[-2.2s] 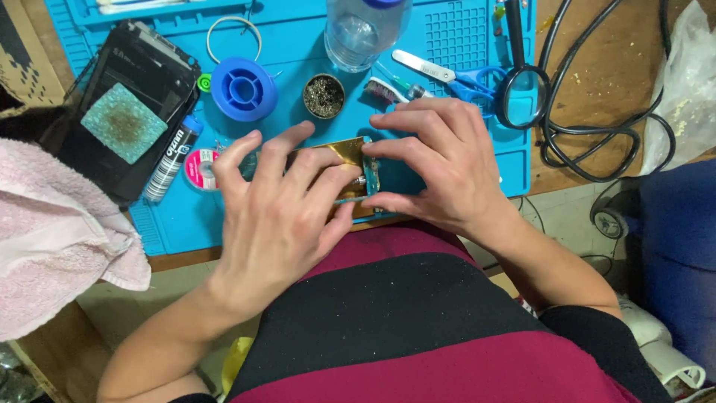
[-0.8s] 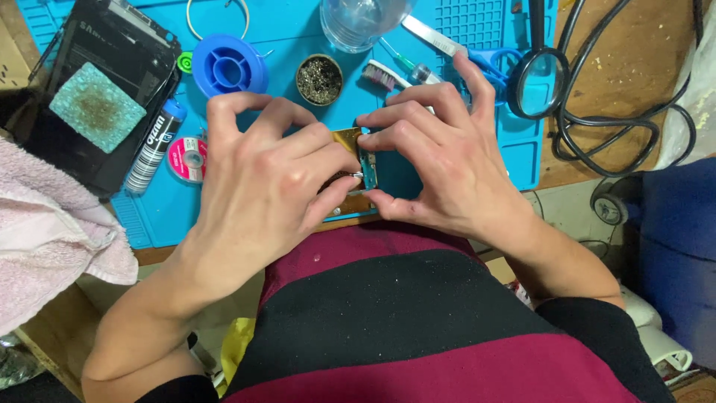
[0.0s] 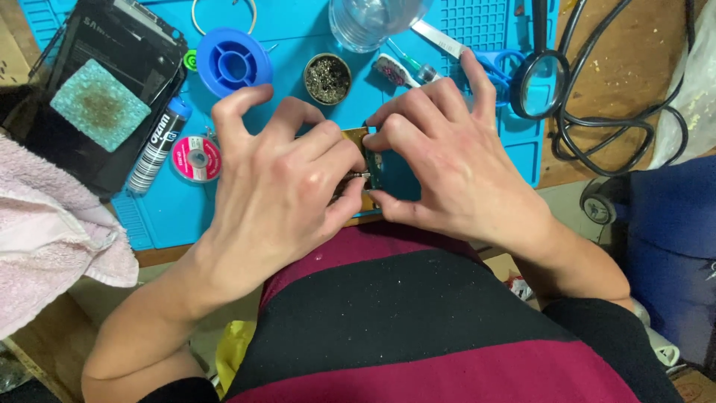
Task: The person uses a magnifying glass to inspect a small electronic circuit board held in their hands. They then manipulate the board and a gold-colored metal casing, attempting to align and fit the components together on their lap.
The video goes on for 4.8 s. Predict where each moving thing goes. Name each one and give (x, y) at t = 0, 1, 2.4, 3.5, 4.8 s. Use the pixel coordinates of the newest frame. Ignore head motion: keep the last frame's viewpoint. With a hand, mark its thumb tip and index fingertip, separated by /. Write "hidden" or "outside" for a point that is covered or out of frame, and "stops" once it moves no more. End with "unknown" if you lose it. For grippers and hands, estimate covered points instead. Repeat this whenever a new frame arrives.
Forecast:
gold metal circuit board holder with spring clamp: (341, 172) (340, 167) (338, 170) (345, 168) (301, 173)
teal phone circuit board: (374, 171) (382, 178) (381, 175) (374, 169) (333, 197)
left hand: (358, 164)/(347, 169) (370, 193)/(354, 164) (368, 193)/(352, 189) (358, 162)/(344, 162) (305, 197)/(281, 201)
right hand: (368, 186)/(383, 147) (368, 212)/(374, 145) (374, 219)/(380, 139) (354, 188)/(370, 136) (319, 225)/(320, 160)

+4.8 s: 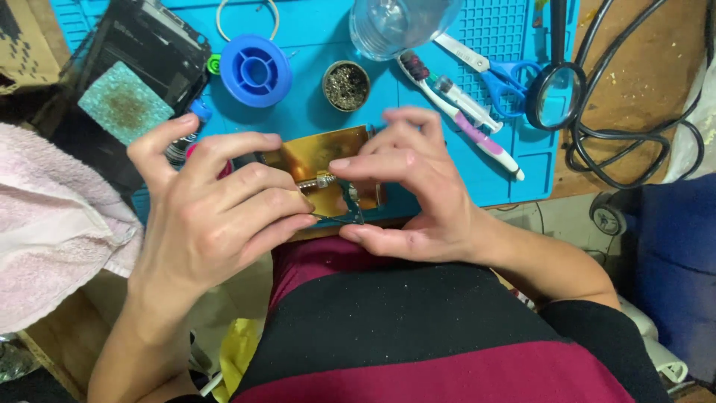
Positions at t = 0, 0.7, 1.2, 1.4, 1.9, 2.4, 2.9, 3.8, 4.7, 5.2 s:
gold metal circuit board holder with spring clamp: (321, 179) (345, 182) (344, 182) (351, 198) (348, 182) (333, 184) (333, 192) (343, 188) (346, 170) (344, 170)
teal phone circuit board: (352, 204) (580, 208) (596, 204) (608, 217) (399, 245) (377, 240) (377, 234) (394, 193) (397, 200) (383, 190)
left hand: (324, 202)/(300, 205) (350, 202)/(331, 125) (335, 174)/(311, 162) (329, 170)/(320, 88) (308, 170)/(291, 113) (306, 142)/(297, 100) (326, 166)/(280, 115) (339, 169)/(297, 95) (364, 232)/(322, 135) (366, 229)/(330, 144)
right hand: (337, 230)/(341, 167) outside outside outside (441, 152)/(453, 127) (409, 162)/(422, 131) (398, 153)/(405, 128) (423, 126)/(433, 111) (419, 135)/(429, 119) (375, 140)/(365, 116)

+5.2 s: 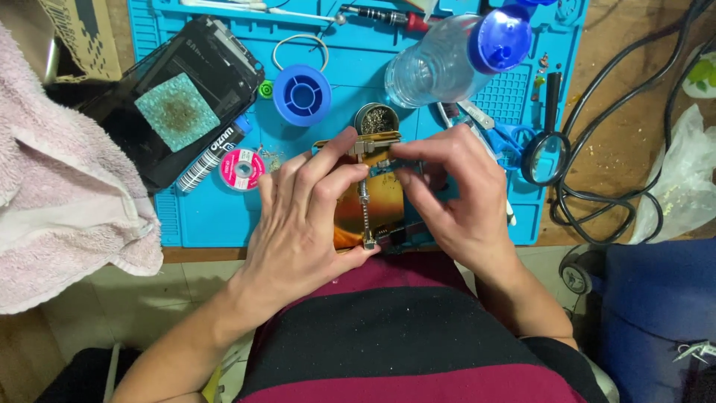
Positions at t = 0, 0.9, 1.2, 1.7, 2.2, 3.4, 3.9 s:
teal phone circuit board: (403, 213) (423, 215) (388, 221) (388, 230) (400, 211) (388, 197) (459, 196)
left hand: (373, 249)/(360, 167) (389, 256)/(364, 156) (370, 268)/(359, 160) (384, 293)/(373, 195) (396, 239)/(362, 198) (408, 213)/(389, 226) (375, 258)/(354, 150)
right hand: (400, 169)/(396, 148) (462, 162)/(474, 144) (420, 165)/(429, 133) (428, 182)/(427, 143) (409, 191)/(431, 173) (385, 224)/(422, 186) (432, 247)/(497, 171)

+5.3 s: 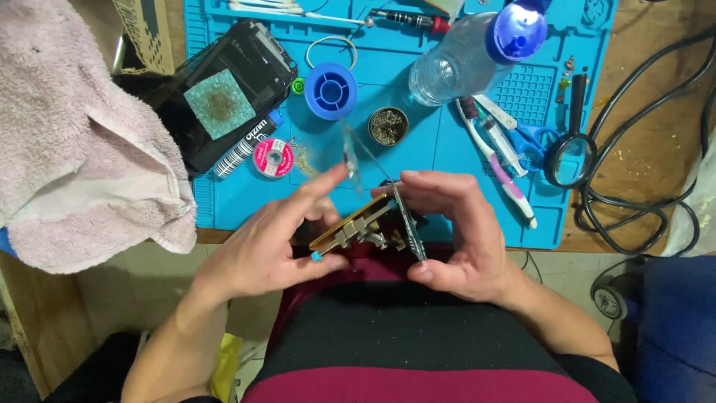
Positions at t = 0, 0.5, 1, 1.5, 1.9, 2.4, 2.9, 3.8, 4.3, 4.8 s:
gold metal circuit board holder with spring clamp: (356, 228) (363, 203) (369, 177) (364, 171) (361, 170) (362, 166) (371, 194) (366, 206) (362, 203) (355, 203)
teal phone circuit board: (397, 204) (441, 204) (405, 204) (398, 198) (395, 194) (399, 193) (403, 183) (407, 201) (394, 194) (395, 208)
left hand: (345, 265)/(346, 170) (362, 225)/(372, 142) (362, 203)/(330, 122) (349, 202)/(315, 131) (347, 203)/(313, 130) (349, 195)/(324, 122) (356, 195)/(376, 132) (357, 248)/(334, 175) (341, 219)/(336, 152) (319, 203)/(326, 177)
right hand: (413, 274)/(411, 179) (445, 266)/(460, 181) (407, 257)/(429, 184) (401, 245)/(420, 174) (398, 240)/(418, 165) (396, 258)/(424, 165) (405, 192)/(408, 153) (401, 189)/(410, 180) (385, 177)/(394, 166) (375, 195)/(387, 177)

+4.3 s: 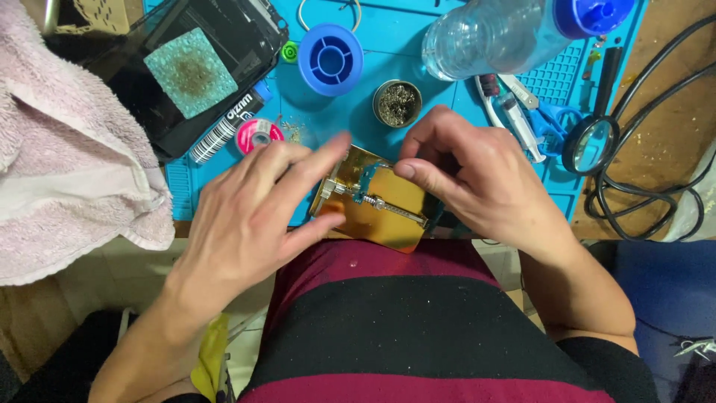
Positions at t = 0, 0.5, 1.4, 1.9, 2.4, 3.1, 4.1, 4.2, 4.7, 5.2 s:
gold metal circuit board holder with spring clamp: (369, 199) (362, 200) (347, 201) (351, 200) (346, 200) (355, 196) (350, 193) (348, 192) (364, 185) (348, 187)
teal phone circuit board: (408, 190) (408, 206) (387, 229) (399, 229) (394, 236) (405, 243) (370, 257) (368, 258) (334, 240) (374, 238)
left hand: (344, 215)/(341, 140) (320, 199)/(329, 169) (322, 211)/(327, 165) (342, 224)/(330, 171) (340, 223)/(329, 160) (337, 201)/(313, 200) (280, 203)/(258, 200) (273, 198)/(249, 197) (238, 170)/(210, 180) (266, 195)/(238, 195)
right hand: (399, 171)/(408, 157) (385, 190)/(398, 170) (350, 176)/(374, 175) (357, 177)/(379, 177) (350, 186)/(383, 185) (358, 186)/(362, 176) (351, 204)/(358, 182) (349, 202)/(334, 175) (374, 196)/(388, 194) (357, 212)/(345, 181)

